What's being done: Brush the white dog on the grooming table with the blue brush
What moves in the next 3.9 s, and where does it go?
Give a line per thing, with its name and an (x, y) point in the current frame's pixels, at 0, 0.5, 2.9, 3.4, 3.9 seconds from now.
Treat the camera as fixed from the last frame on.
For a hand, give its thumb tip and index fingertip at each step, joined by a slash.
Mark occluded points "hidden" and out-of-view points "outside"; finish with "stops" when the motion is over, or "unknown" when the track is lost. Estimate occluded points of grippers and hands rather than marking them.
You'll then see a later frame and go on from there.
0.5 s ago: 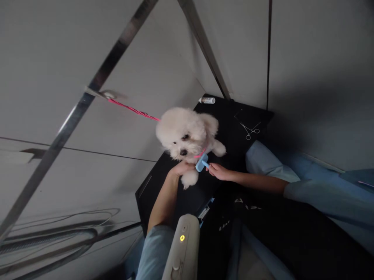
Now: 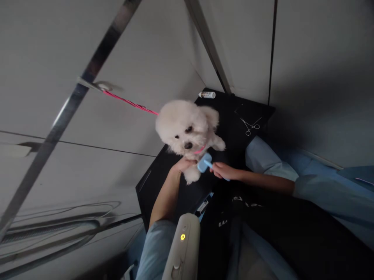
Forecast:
blue slicker brush: (209, 165) (214, 167) (212, 181) (212, 163) (207, 157)
fluffy white dog: (189, 134) (191, 133) (186, 141) (188, 137) hidden
right hand: (208, 165)/(212, 171) (212, 164)/(215, 169) (206, 172)/(211, 177) (212, 166)/(213, 171) (211, 161)/(213, 168)

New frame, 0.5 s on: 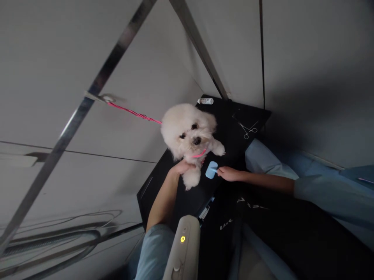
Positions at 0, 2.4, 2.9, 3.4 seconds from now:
blue slicker brush: (214, 170) (213, 185) (212, 167) (207, 161)
fluffy white dog: (191, 138) (186, 146) (187, 141) hidden
left hand: (197, 168)/(201, 158) (201, 162)/(203, 161) (198, 166)/(202, 161) unknown
right hand: (212, 167)/(215, 172) (207, 176)/(211, 181) (212, 169)/(214, 175) (211, 165)/(213, 171)

